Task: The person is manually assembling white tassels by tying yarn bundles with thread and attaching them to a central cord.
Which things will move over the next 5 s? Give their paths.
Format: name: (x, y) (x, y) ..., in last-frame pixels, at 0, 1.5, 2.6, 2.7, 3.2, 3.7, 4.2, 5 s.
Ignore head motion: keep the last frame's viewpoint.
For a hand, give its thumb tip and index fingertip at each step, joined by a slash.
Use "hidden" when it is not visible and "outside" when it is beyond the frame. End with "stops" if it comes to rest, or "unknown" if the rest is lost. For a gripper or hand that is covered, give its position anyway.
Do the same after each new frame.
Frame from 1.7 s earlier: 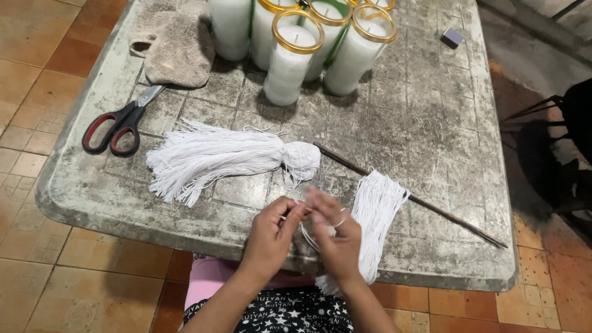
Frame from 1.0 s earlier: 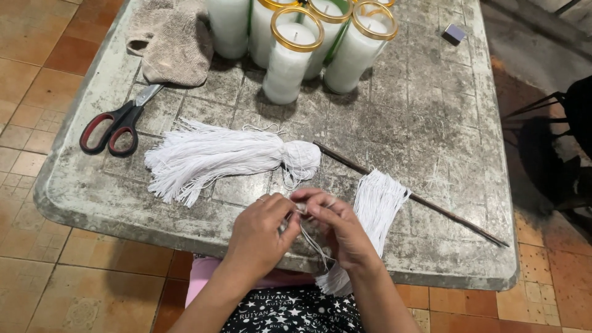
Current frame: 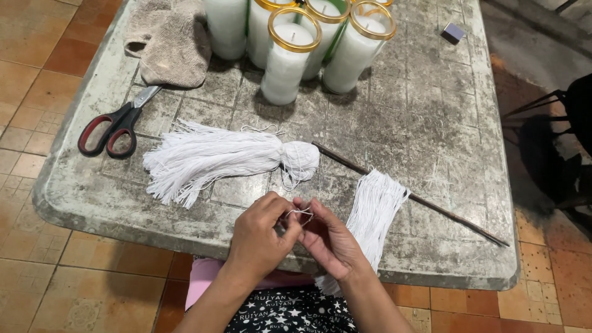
looped white strings: (300, 215) (324, 179) (519, 120) outside outside outside outside outside
white string: hidden (294, 175) (352, 171) (392, 168) outside outside outside outside
left hand: (290, 218)/(292, 216) (289, 178)/(294, 175) (282, 154)/(290, 150) (308, 144)/(312, 143) outside outside outside outside
right hand: (311, 205)/(305, 206) (302, 176)/(294, 171) (441, 156)/(436, 139) (556, 152)/(548, 147) outside outside outside outside

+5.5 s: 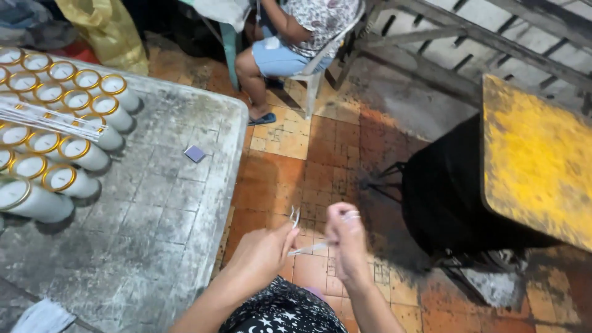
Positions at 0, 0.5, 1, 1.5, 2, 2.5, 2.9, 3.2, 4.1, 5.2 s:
looped white strings: (351, 216) (352, 138) (382, 68) (329, 5) outside outside outside outside outside (251, 215)
white string: (303, 248) (332, 135) (362, 79) (303, 16) outside outside outside outside outside (269, 235)
left hand: (298, 234)/(291, 245) (338, 143)/(339, 142) (360, 89)/(364, 100) (316, 23)/(310, 20) outside outside outside outside (238, 8)/(242, 16) (282, 233)/(280, 229)
right hand: (325, 213)/(328, 213) (333, 140)/(329, 139) (363, 72)/(359, 75) (313, 12)/(313, 13) outside outside outside outside outside (259, 227)/(262, 231)

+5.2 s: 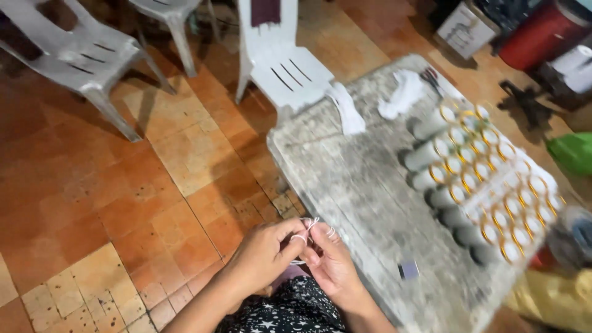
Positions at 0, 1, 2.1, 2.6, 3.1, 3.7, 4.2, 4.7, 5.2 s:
looped white strings: (331, 233) (252, 36) outside (355, 2) (353, 5) (379, 103) (384, 84) (387, 68) (388, 57)
white string: (305, 231) (218, 24) outside outside outside (386, 37) (403, 60) (393, 62) (391, 46)
left hand: (300, 239)/(304, 242) (198, 29)/(196, 31) outside outside outside (446, 39)/(442, 40) (412, 48)/(412, 50) (394, 58)/(391, 59) (394, 46)/(398, 45)
right hand: (316, 231)/(310, 232) (234, 27)/(230, 28) outside (363, 5)/(362, 0) (355, 4)/outside (382, 97)/(380, 96) (384, 70)/(386, 76) (391, 65)/(390, 65) (388, 53)/(389, 55)

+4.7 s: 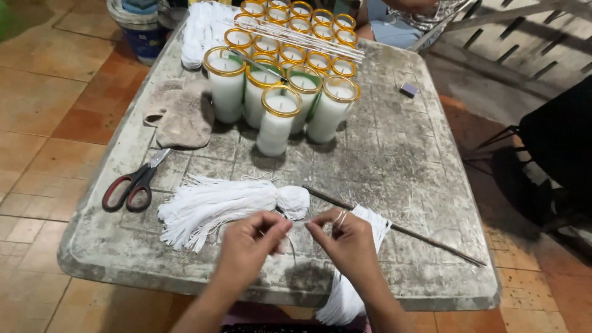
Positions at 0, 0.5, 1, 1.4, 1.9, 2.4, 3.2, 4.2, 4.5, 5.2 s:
looped white strings: (339, 219) (343, 231) (334, 229) (326, 237) (330, 239) (319, 237) (321, 243) (334, 238) (357, 239) (325, 246)
white string: (296, 227) (287, 258) (304, 235) (300, 235) (298, 232) (294, 241) (288, 247) (293, 249) (305, 247) (299, 242)
left hand: (293, 231)/(293, 236) (307, 244)/(307, 233) (303, 249)/(298, 246) (295, 235)/(293, 236) (295, 242)/(295, 231) (287, 239)/(290, 238) (285, 238)/(286, 239) (284, 236)/(284, 241) (289, 236)/(288, 241) (288, 229)/(288, 232)
right hand: (307, 226)/(310, 227) (312, 246)/(315, 241) (304, 234)/(306, 230) (301, 242)/(301, 243) (303, 240)/(298, 237) (302, 237)/(300, 246) (298, 243)/(297, 248) (297, 254)/(292, 255) (322, 242)/(310, 233) (305, 249)/(305, 251)

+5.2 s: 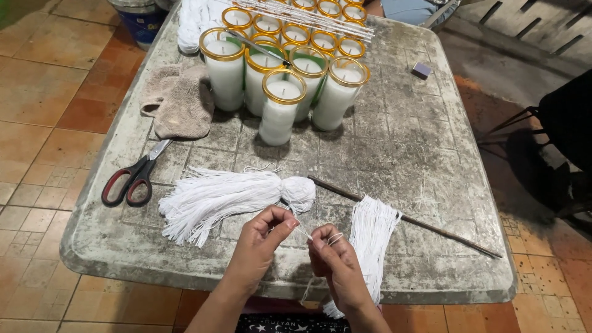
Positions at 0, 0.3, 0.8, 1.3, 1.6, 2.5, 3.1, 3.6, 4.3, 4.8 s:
looped white strings: (335, 238) (340, 241) (328, 232) (304, 241) (313, 228) (326, 203) (366, 202) (401, 202) (281, 226) (282, 239)
white string: (307, 235) (308, 238) (307, 259) (286, 252) hidden hidden hidden hidden hidden hidden
white string: hidden hidden hidden hidden hidden (301, 204) (334, 249) (317, 225) (252, 246) (263, 247)
left hand: (295, 222)/(295, 225) (298, 225)/(298, 227) (301, 236)/(297, 243) (286, 225)/(290, 215) (303, 246)/(303, 237) (291, 205)/(294, 201) (277, 195)/(287, 186) (266, 227)/(273, 223) (234, 254)/(234, 246) (258, 256)/(257, 257)
right hand: (314, 242)/(314, 243) (314, 239)/(310, 241) (310, 235)/(295, 236) (323, 222)/(299, 232) (349, 206)/(303, 195) (298, 213)/(307, 209) (345, 282)/(350, 271) (375, 210)/(380, 203) (263, 245)/(267, 241) (264, 257)/(259, 251)

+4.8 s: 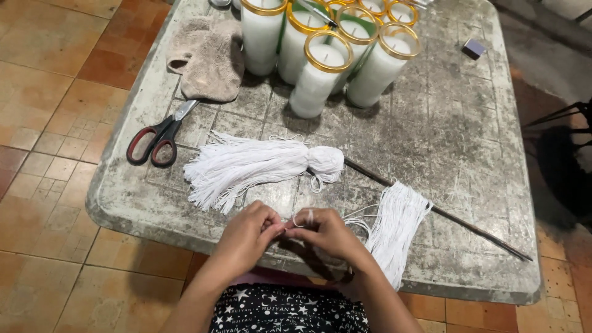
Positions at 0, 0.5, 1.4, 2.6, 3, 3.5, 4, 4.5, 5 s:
looped white strings: (308, 216) (340, 217) (335, 223) (429, 200) (388, 208) (353, 211) (362, 211) (360, 212) (352, 209)
white string: (287, 222) (310, 216) (307, 224) (338, 188) (335, 190) (317, 224) (305, 220) (324, 221) (325, 227)
left hand: (281, 230)/(279, 231) (303, 220)/(305, 214) (307, 222)/(307, 224) (258, 196)/(264, 195) (302, 213)/(303, 207) (319, 230)/(324, 228) (316, 222)/(319, 216) (321, 210)/(319, 212) (322, 217)/(321, 218)
right hand: (288, 233)/(282, 225) (319, 218)/(319, 221) (312, 230)/(312, 234) (417, 189)/(415, 193) (372, 209)/(365, 195) (312, 218)/(312, 215) (329, 219)/(330, 215) (330, 220)/(331, 217) (335, 213)/(330, 220)

